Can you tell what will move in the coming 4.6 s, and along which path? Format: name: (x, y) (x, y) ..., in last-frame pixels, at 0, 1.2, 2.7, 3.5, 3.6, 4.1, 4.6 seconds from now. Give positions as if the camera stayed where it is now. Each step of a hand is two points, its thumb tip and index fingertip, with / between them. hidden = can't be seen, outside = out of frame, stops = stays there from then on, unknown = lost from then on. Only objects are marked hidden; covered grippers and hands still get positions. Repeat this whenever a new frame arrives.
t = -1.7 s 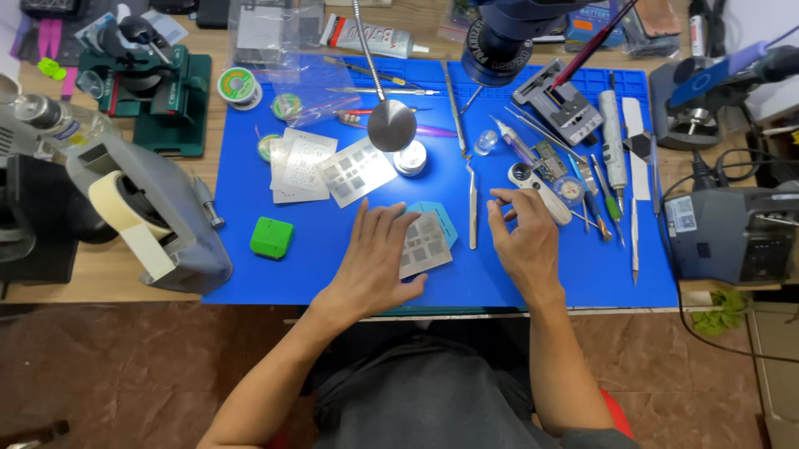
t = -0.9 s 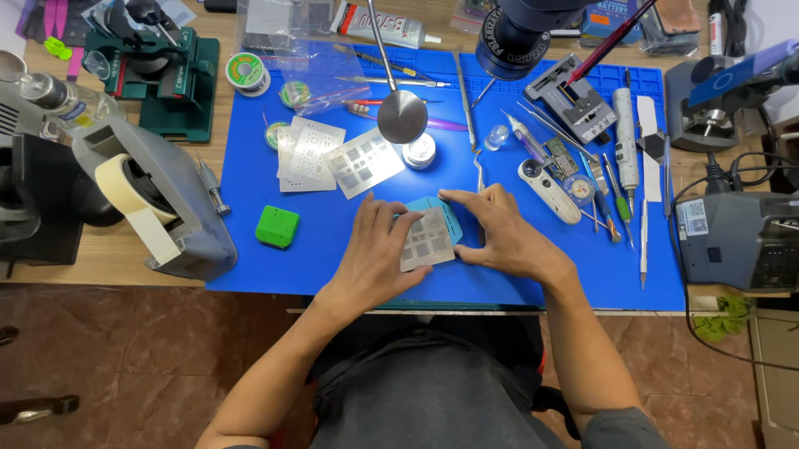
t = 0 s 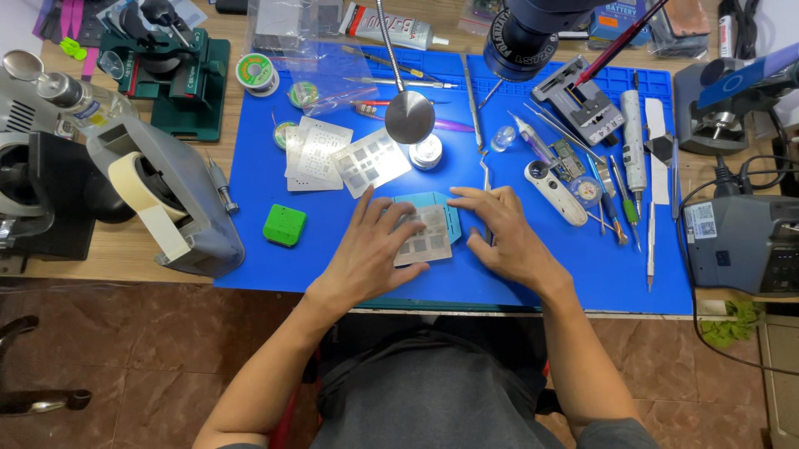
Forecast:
metal scraper with yellow end tag: (472, 102) (509, 209) (489, 186) (486, 167) (488, 167) (491, 165) (522, 153)
left hand: (426, 265)/(421, 226) (429, 180)/(398, 149) (437, 176)/(422, 156) (444, 175)/(424, 158) (444, 174)/(424, 158) (444, 173)/(425, 156) (445, 179)/(420, 161)
right hand: (472, 232)/(446, 204) (519, 194)/(499, 176) (457, 170)/(458, 161) (452, 156)/(456, 160) (452, 157)/(457, 160) (455, 157)/(457, 159) (486, 146)/(481, 154)

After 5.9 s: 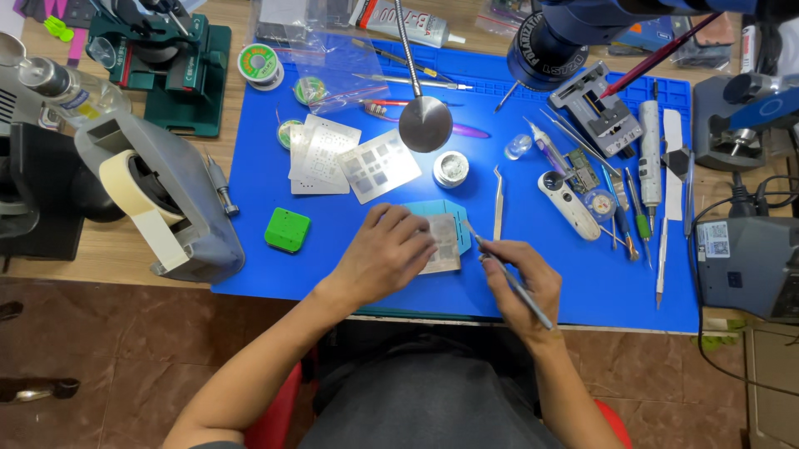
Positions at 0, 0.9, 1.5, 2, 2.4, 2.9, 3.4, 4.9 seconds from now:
metal reballing stencil: (428, 244) (427, 243) (427, 244) (427, 245) (426, 245) (426, 245) (427, 245) (443, 233)
metal scraper with yellow end tag: (512, 282) (474, 285) (467, 298) (476, 302) (475, 284) (473, 281) (465, 297) (498, 270)
right hand: (485, 257)/(485, 245) (456, 262)/(454, 249) (451, 266)/(449, 257) (457, 271)/(454, 266) (455, 254)/(450, 251) (453, 254)/(448, 248) (451, 262)/(448, 258) (475, 256)/(476, 239)

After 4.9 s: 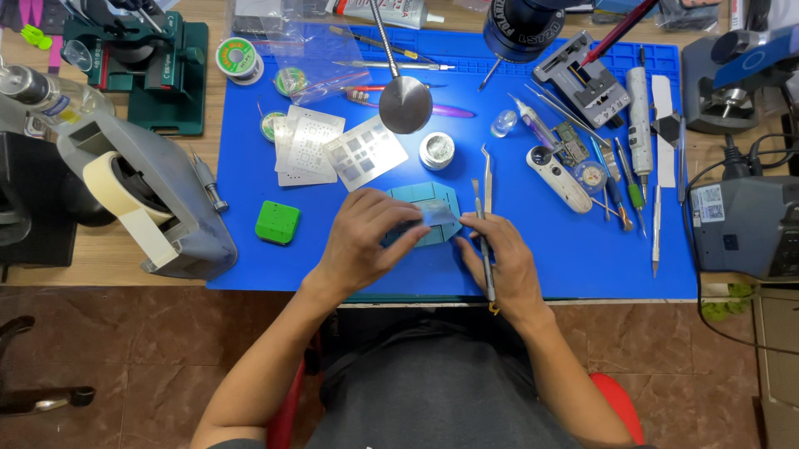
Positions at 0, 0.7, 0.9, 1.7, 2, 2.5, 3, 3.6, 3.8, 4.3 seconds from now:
metal reballing stencil: (426, 215) (421, 232) stops
metal scraper with yellow end tag: (484, 248) (484, 250) (483, 248) (479, 242) (475, 245) (473, 244) (476, 245) (481, 242) (476, 245) (508, 253)
left hand: (425, 226)/(422, 216) (426, 257)/(426, 238) (425, 256)/(425, 235) (426, 259)/(421, 216) (434, 257)/(427, 212) (437, 258)/(430, 215) (436, 258)/(426, 213) (433, 258)/(426, 220) stops
right hand: (461, 237)/(461, 219) (472, 236)/(462, 221) (467, 238)/(459, 222) (464, 230)/(455, 216) (468, 234)/(451, 224) (469, 234)/(449, 225) (467, 230)/(448, 222) (449, 225)/(447, 214) (444, 228)/(442, 223) (467, 223)/(463, 218)

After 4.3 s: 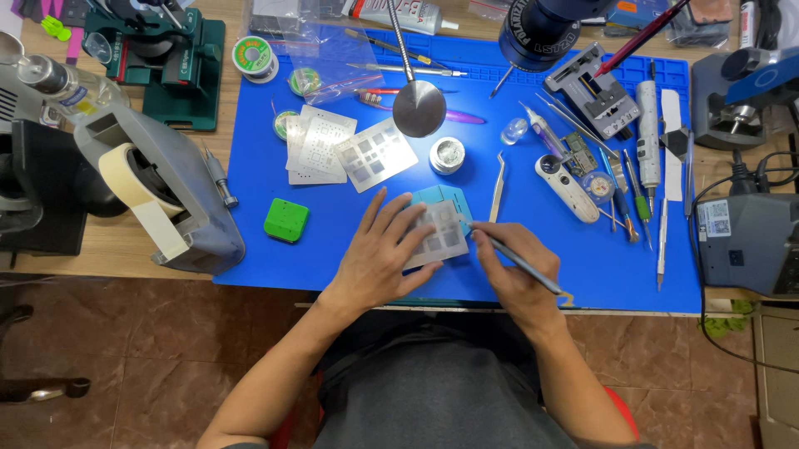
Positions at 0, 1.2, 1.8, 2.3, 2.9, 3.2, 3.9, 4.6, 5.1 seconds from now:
metal reballing stencil: (431, 234) (436, 231) (433, 233) (430, 233) (428, 234) (426, 234) (425, 234) (463, 269) (460, 256)
teal octagonal reballing base: (432, 217) (432, 217) (433, 219) (431, 219) (428, 220) (427, 219) (428, 219) (450, 259) (446, 248)
metal scraper with yellow end tag: (517, 259) (530, 252) (492, 248) (510, 250) (485, 257) (491, 255) (495, 255) (538, 254) (525, 256)
left hand: (442, 261)/(433, 227) (437, 257)/(438, 236) (433, 260)/(440, 239) (434, 260)/(440, 238) (432, 262)/(437, 240) (433, 263)/(436, 240) (435, 266)/(436, 239) (428, 285)/(426, 216) (437, 304)/(432, 202)
right hand: (476, 228)/(472, 223) (512, 225)/(507, 205) (474, 230)/(467, 212) (484, 228)/(487, 196) (460, 232)/(452, 225) (461, 231)/(453, 227) (463, 235)/(457, 234) (505, 234)/(502, 223) (495, 241)/(495, 228)

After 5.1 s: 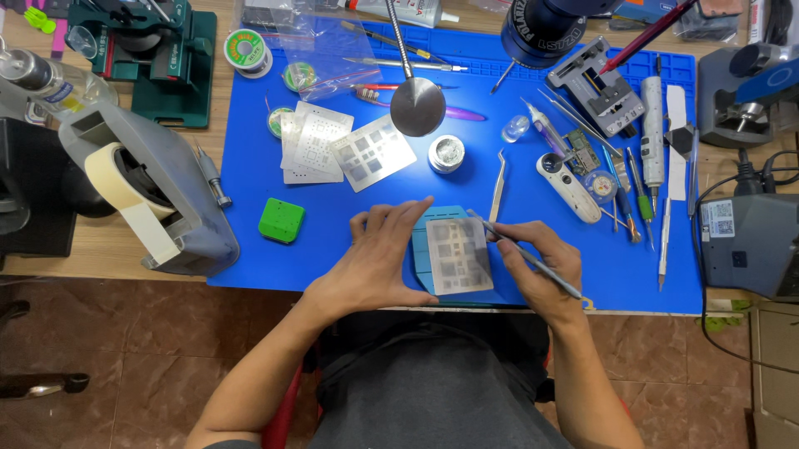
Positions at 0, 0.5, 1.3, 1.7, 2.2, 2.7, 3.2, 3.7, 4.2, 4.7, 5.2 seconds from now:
metal reballing stencil: (459, 256) (450, 226) (449, 223) (449, 224) (450, 225) (449, 224) (449, 224) (448, 225) (447, 225) (441, 231) (431, 243)
teal octagonal reballing base: (446, 248) (439, 223) (438, 221) (438, 222) (439, 223) (438, 222) (438, 222) (437, 223) (435, 223) (440, 222) (436, 232)
metal scraper with yellow end tag: (527, 257) (507, 275) (460, 268) (479, 269) (473, 255) (467, 249) (467, 259) (464, 258) (499, 227) (511, 223) (503, 233)
left hand: (436, 304)/(431, 200) (438, 278)/(418, 185) (435, 277)/(416, 192) (434, 277)/(415, 192) (434, 277)/(416, 192) (434, 277)/(415, 191) (434, 278)/(414, 190) (434, 278)/(414, 189) (438, 290)/(405, 201) (442, 256)/(409, 203) (459, 279)/(431, 202)
right hand: (496, 241)/(496, 227) (476, 246)/(476, 231) (445, 244)/(441, 236) (458, 243)/(451, 237) (451, 234)/(444, 234) (449, 232)/(443, 228) (444, 237)/(440, 232) (443, 239)/(438, 236) (479, 218)/(474, 209) (488, 218)/(484, 204) (487, 229)/(475, 216)

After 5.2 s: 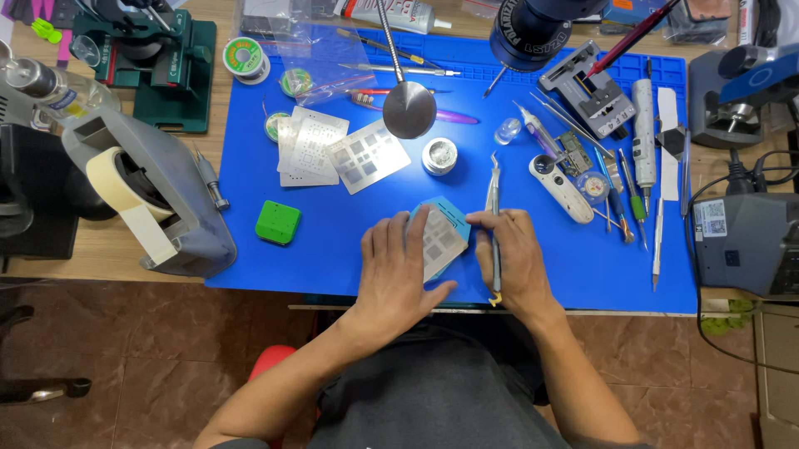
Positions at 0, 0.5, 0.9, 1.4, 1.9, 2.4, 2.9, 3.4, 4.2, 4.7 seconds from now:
metal reballing stencil: (426, 246) (419, 229) (419, 236) (423, 238) (421, 234) stops
teal octagonal reballing base: (431, 236) (424, 227) (424, 227) (424, 227) (424, 223) stops
metal scraper with yellow end tag: (496, 236) (491, 244) (488, 242) (486, 241) (487, 238) (498, 249) (469, 262) (474, 276) (469, 258) (475, 266)
left hand: (453, 281)/(425, 206) (418, 261)/(424, 199) (423, 265)/(422, 210) (427, 266)/(426, 226) (434, 259)/(429, 223) (434, 254)/(428, 217) (431, 258)/(425, 216) stops
right hand: (481, 232)/(469, 219) (458, 255)/(465, 234) (459, 251)/(462, 234) (468, 243)/(460, 230) (460, 242)/(461, 217) (475, 238)/(475, 211) (448, 241)/(444, 232) (452, 248)/(448, 242) (446, 234)/(440, 231) (449, 242)/(450, 229)

